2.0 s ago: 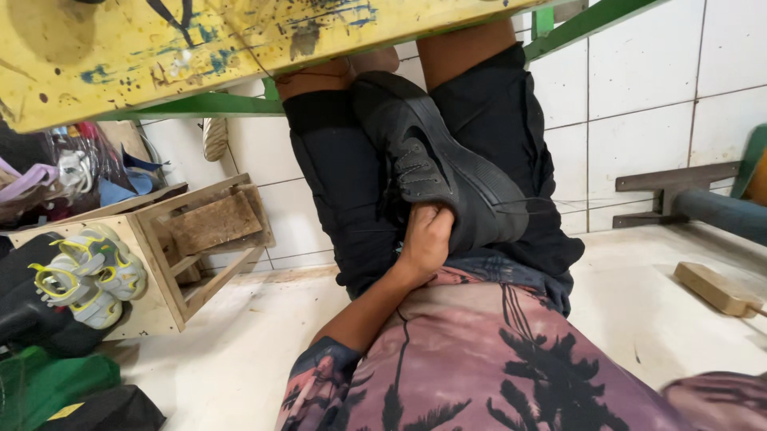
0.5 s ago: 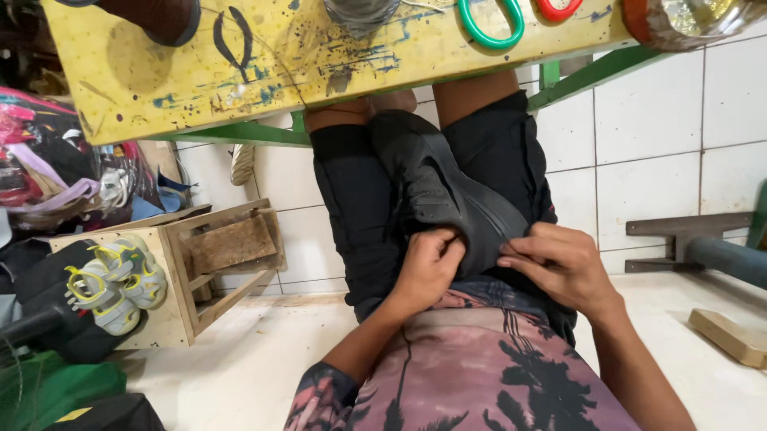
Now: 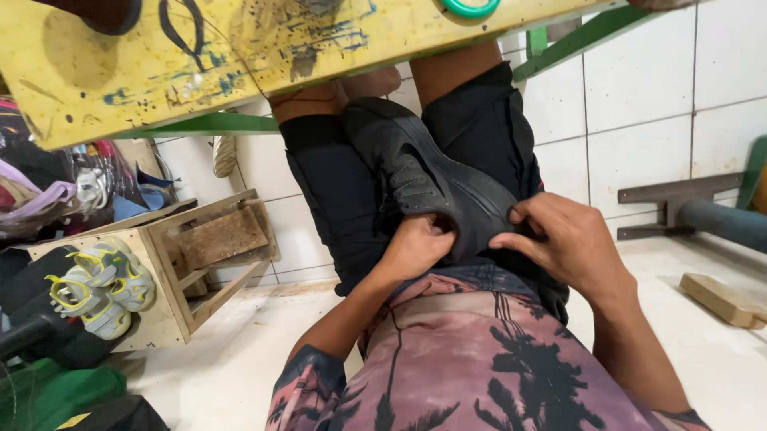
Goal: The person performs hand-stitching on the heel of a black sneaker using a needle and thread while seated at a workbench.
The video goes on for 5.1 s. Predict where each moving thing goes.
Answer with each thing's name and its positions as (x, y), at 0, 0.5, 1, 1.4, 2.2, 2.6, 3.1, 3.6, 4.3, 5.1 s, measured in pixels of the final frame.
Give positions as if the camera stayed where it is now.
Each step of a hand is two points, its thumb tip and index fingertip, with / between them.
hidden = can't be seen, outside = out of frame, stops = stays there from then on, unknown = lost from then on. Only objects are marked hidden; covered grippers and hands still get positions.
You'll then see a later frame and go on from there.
black sneaker: (434, 180) (432, 176) (435, 179) (436, 177) (431, 178) (430, 176) (429, 174) (426, 174) (399, 179) (402, 177)
stitching needle with thread: (518, 223) (517, 220) (561, 219) (521, 236) (509, 231) (507, 229) (508, 226) (501, 224) (483, 221) (486, 218)
left hand: (464, 228)/(469, 221) (448, 233)/(440, 236) (452, 224)/(466, 214) (483, 248)/(480, 224) (480, 246)/(480, 224) (478, 244)/(478, 221) (478, 242)/(477, 220) (476, 240)/(476, 218) (460, 236)/(442, 245) (433, 236)/(434, 238)
right hand: (495, 241)/(513, 215) (494, 242)/(520, 223) (529, 239)/(535, 204) (527, 253)/(519, 233) (525, 242)/(507, 223) (526, 241)/(504, 223) (525, 236)/(502, 221) (526, 233)/(499, 220) (490, 225)/(485, 224) (494, 222)/(495, 215)

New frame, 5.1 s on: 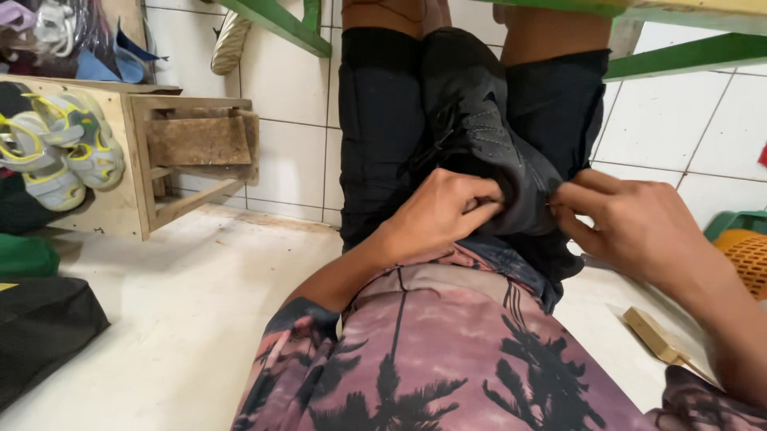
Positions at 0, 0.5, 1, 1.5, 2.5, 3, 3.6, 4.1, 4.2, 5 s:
black sneaker: (489, 134) (488, 139) (479, 139) (479, 136) (502, 129) stops
stitching needle with thread: (554, 206) (550, 202) (546, 198) (542, 194) (600, 236) (593, 237) (654, 230) hidden hidden hidden
left hand: (498, 206)/(497, 209) (492, 181)/(496, 197) (496, 197)/(498, 205) (480, 201)/(492, 207) (495, 193)/(489, 199) (495, 188)/(491, 201) (486, 180)/(483, 196) (491, 179)/(488, 196) (491, 181)/(481, 196) (480, 191)/(471, 210)
right hand: (562, 212)/(564, 205) (571, 218)/(569, 210) (568, 220)/(563, 210) (555, 204)/(549, 200) (615, 237)/(602, 238) (584, 249)/(579, 233) (684, 220)/(662, 222) unknown

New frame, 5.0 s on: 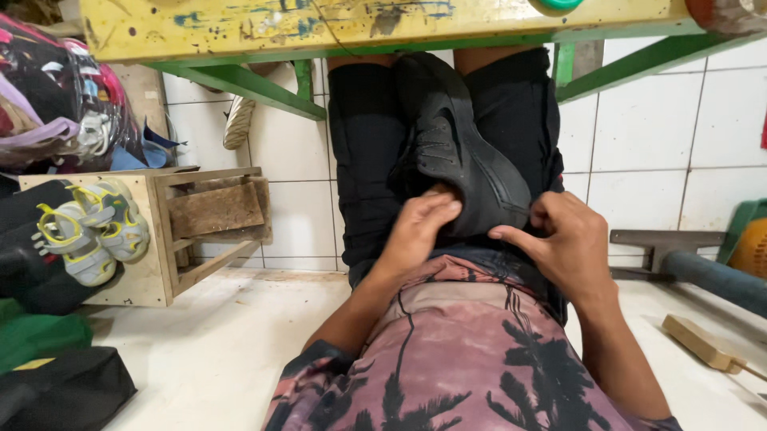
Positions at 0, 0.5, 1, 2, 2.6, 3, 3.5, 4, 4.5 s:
stitching needle with thread: hidden hidden hidden (594, 221) (535, 222) (533, 218) (534, 217) (530, 217) (524, 217)
left hand: (454, 205)/(449, 223) (449, 200)/(462, 200) (484, 205)/(495, 198) (482, 204)/(467, 211) (500, 231)/(482, 231) (504, 230)/(490, 227) (501, 229)/(484, 230) (502, 226)/(478, 228) (496, 219)/(475, 225)
right hand: (495, 233)/(538, 225) (502, 226)/(520, 237) (512, 222)/(543, 208) (586, 229)/(578, 203) (535, 228)/(529, 221) (541, 223)/(530, 217) (544, 224)/(531, 216) (543, 227)/(528, 214) (521, 221)/(521, 214)

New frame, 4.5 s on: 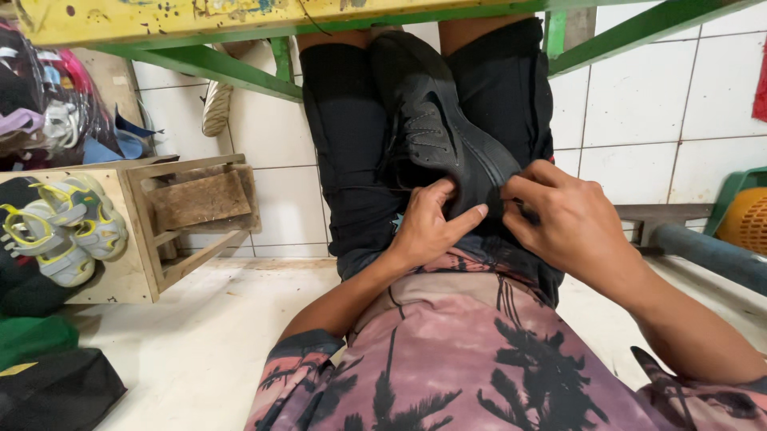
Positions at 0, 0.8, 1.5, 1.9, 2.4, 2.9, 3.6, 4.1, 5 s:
stitching needle with thread: (513, 204) hidden hidden hidden hidden hidden hidden (581, 203) (571, 193)
left hand: (484, 207)/(462, 213) (461, 206)/(463, 210) (469, 196)/(478, 195) (463, 200)/(473, 206) (471, 193)/(479, 193) (475, 208)/(484, 204) (480, 196)/(491, 197) (462, 189)/(454, 197) (469, 168)/(480, 175)
right hand: (510, 207)/(510, 200) (559, 206)/(537, 197) (528, 209)/(534, 206) (522, 213)/(526, 210) (529, 200)/(527, 193) (530, 205)/(532, 207) (534, 197)/(535, 189) (599, 201)/(588, 201) (570, 209)/(564, 197)

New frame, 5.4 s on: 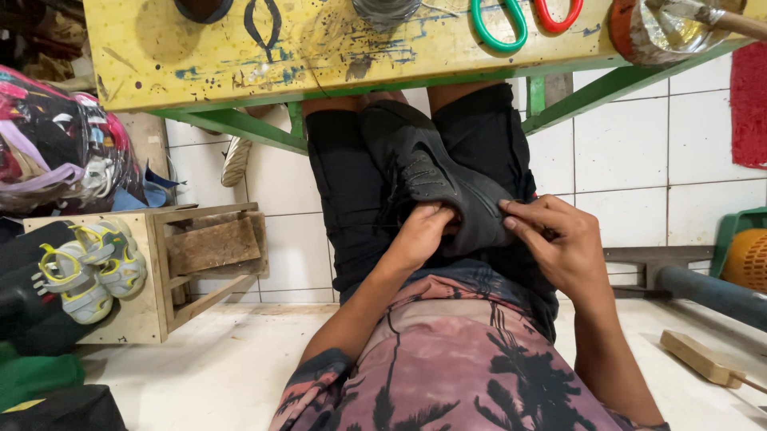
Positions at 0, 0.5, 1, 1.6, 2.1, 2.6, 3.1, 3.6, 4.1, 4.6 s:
black sneaker: (439, 177) (438, 174) (455, 184) (448, 190) (450, 190) (458, 193) (456, 193) (457, 189) stops
stitching needle with thread: (511, 213) (548, 226) (598, 243) hidden hidden hidden hidden (549, 236) (544, 243) (527, 234)
left hand: (460, 216)/(472, 206) (439, 202)/(443, 203) (441, 200)/(444, 203) (444, 222)/(436, 244) (422, 217)/(438, 231) (464, 242)/(475, 241) (465, 242)/(483, 230) (468, 229)/(475, 230) (501, 245)/(498, 237) (497, 247)/(495, 239)
right hand: (504, 220)/(501, 204) (573, 248)/(590, 261) (582, 253)/(595, 240) (489, 256)/(496, 199) (502, 251)/(529, 213) (508, 257)/(539, 238) (506, 250)/(539, 255) (524, 251)/(540, 233) (555, 249)/(550, 240) (536, 237)/(527, 231)

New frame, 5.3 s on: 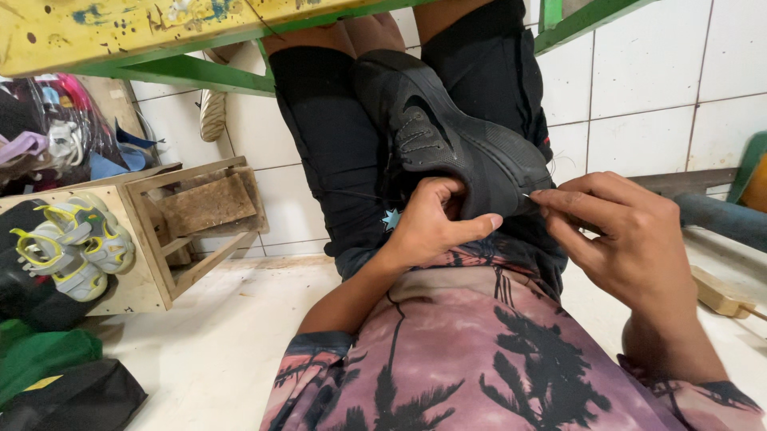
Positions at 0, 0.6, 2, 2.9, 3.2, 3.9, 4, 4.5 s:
stitching needle with thread: (535, 199) (528, 197) hidden hidden (538, 184) (593, 191) (559, 202) (598, 201)
left hand: (498, 216)/(488, 213) (501, 217)/(463, 223) (466, 203)/(465, 211) (473, 204)/(486, 206) (479, 197)/(496, 194) (471, 174)/(470, 182) (472, 167)/(479, 175) (475, 164)/(480, 165)
right hand: (547, 208)/(534, 200) (534, 212)/(532, 199) (563, 200)/(563, 200) (542, 199)/(539, 192) (546, 192)/(541, 187) (622, 182)/(615, 190) (589, 204)/(582, 213) (607, 197)/(606, 221)

